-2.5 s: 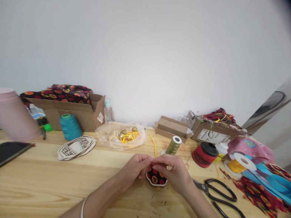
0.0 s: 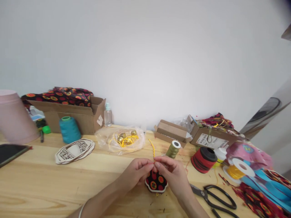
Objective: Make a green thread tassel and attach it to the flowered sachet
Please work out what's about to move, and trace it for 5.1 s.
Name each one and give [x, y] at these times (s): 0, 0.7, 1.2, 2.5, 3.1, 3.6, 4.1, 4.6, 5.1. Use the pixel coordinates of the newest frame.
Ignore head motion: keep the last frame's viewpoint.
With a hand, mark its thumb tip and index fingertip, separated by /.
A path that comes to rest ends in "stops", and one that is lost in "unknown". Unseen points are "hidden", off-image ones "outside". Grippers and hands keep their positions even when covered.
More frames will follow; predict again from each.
green thread bundle (tassel): hidden hidden hidden hidden [144, 174] [140, 164] [140, 165] hidden hidden
left hand: [155, 163]/[154, 173] [157, 168]/[155, 179] [157, 167]/[155, 178] [153, 164]/[149, 175] [156, 178]/[155, 188] [150, 163]/[152, 172] [151, 163]/[152, 175] [149, 161]/[149, 173] [149, 158]/[147, 171]
right hand: [155, 163]/[154, 161] [155, 167]/[153, 165] [155, 165]/[154, 169] [155, 165]/[151, 167] [152, 181]/[151, 167] [150, 175]/[152, 170] [153, 167]/[153, 171] [152, 168]/[152, 169] [153, 171]/[153, 166]

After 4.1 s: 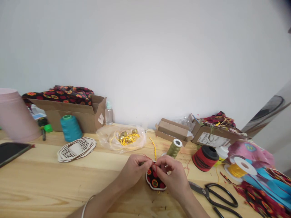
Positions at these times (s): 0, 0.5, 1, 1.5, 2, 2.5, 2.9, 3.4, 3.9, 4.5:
green thread bundle (tassel): [141, 163] hidden hidden hidden hidden hidden [144, 189] [143, 192] [143, 179] [143, 180]
short red thread: [148, 157] [147, 157] [149, 158] [150, 160] [151, 160] [153, 161] [156, 164] [160, 168] [149, 158] [150, 162]
left hand: [152, 161]/[153, 173] [150, 160]/[150, 171] [150, 156]/[148, 170] [149, 153]/[154, 161] [149, 152]/[153, 159] [151, 154]/[156, 161] [160, 171]/[163, 182] [160, 173]/[160, 183] [147, 154]/[148, 157] [152, 156]/[154, 160]
right hand: [154, 166]/[155, 169] [154, 167]/[154, 167] [155, 169]/[154, 165] [154, 167]/[155, 166] [153, 164]/[158, 165] [158, 160]/[159, 163] [156, 162]/[156, 170] [163, 154]/[161, 160] [153, 164]/[153, 166] [150, 165]/[152, 168]

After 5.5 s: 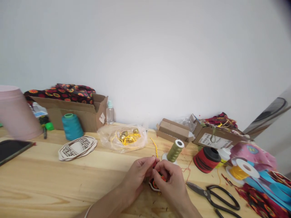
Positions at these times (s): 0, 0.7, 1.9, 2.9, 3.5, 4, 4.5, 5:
green thread bundle (tassel): hidden hidden hidden hidden [154, 176] [154, 183] hidden hidden
short red thread: [155, 163] [155, 160] hidden [170, 156] [170, 155] [169, 155] [163, 162] hidden
left hand: [156, 157]/[163, 164] [155, 155]/[158, 167] [162, 165]/[156, 182] [163, 168]/[167, 179] [158, 161]/[168, 179] [163, 168]/[170, 181] [161, 161]/[160, 176] [156, 158]/[160, 168]
right hand: [156, 171]/[156, 177] [156, 171]/[156, 176] [162, 159]/[161, 168] [174, 155]/[175, 164] [173, 152]/[171, 157] [172, 153]/[169, 157] [165, 157]/[167, 155] [153, 167]/[154, 169]

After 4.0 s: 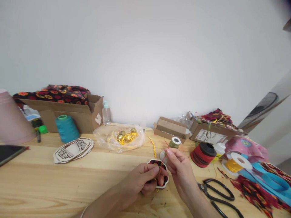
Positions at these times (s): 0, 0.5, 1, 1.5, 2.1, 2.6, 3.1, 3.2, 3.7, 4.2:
short red thread: [166, 153] [160, 160] hidden hidden [155, 158] [155, 156] [156, 157] [158, 158] [160, 160] [160, 161]
left hand: [160, 165]/[167, 177] [158, 158]/[157, 173] [153, 156]/[158, 165] [154, 157]/[154, 169] [155, 158]/[152, 172] [153, 154]/[155, 162] [155, 155]/[156, 166] [156, 157]/[156, 169] unknown
right hand: [168, 150]/[166, 154] [162, 154]/[164, 153] [151, 165]/[152, 167] [154, 161]/[156, 168] [156, 157]/[158, 162] [159, 155]/[162, 164] [161, 155]/[164, 167] [163, 154]/[165, 165] [166, 151]/[168, 163] [166, 152]/[167, 164]

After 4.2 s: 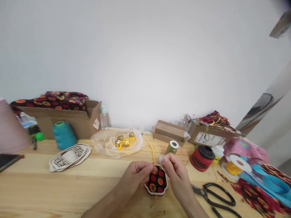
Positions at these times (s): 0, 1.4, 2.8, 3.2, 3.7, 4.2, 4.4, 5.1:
short red thread: [158, 166] [147, 163] [147, 176] [150, 167] [150, 167] [146, 173] [147, 167] [148, 164]
left hand: [154, 164]/[156, 176] [144, 152]/[146, 160] [146, 171]/[144, 181] [145, 161]/[149, 169] [144, 158]/[147, 168] [148, 164]/[141, 172] [145, 159]/[144, 164] [148, 162]/[148, 162]
right hand: [164, 157]/[165, 169] [159, 157]/[153, 167] [147, 178]/[152, 187] [154, 166]/[156, 173] [153, 168]/[155, 176] [150, 179]/[148, 189] [151, 173]/[150, 180] [151, 174]/[149, 180]

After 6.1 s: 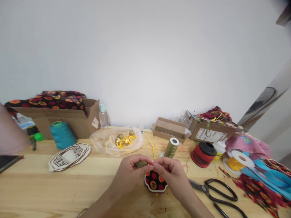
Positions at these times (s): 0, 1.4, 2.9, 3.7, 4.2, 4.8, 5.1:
green thread bundle (tassel): [141, 164] [140, 167] [141, 168] [143, 169] [152, 175] [152, 169] [155, 166]
short red thread: [153, 165] [153, 164] [149, 163] [149, 169] [158, 162] hidden hidden
left hand: [152, 165]/[152, 165] [152, 166]/[152, 170] [144, 152]/[144, 158] [146, 154]/[144, 160] [154, 162]/[152, 154] [155, 167]/[151, 151] [151, 159]/[156, 174]
right hand: [152, 163]/[152, 171] [153, 161]/[152, 169] [157, 171]/[156, 181] [156, 174]/[156, 184] [166, 159]/[163, 160] [154, 162]/[153, 170] [158, 159]/[155, 164]

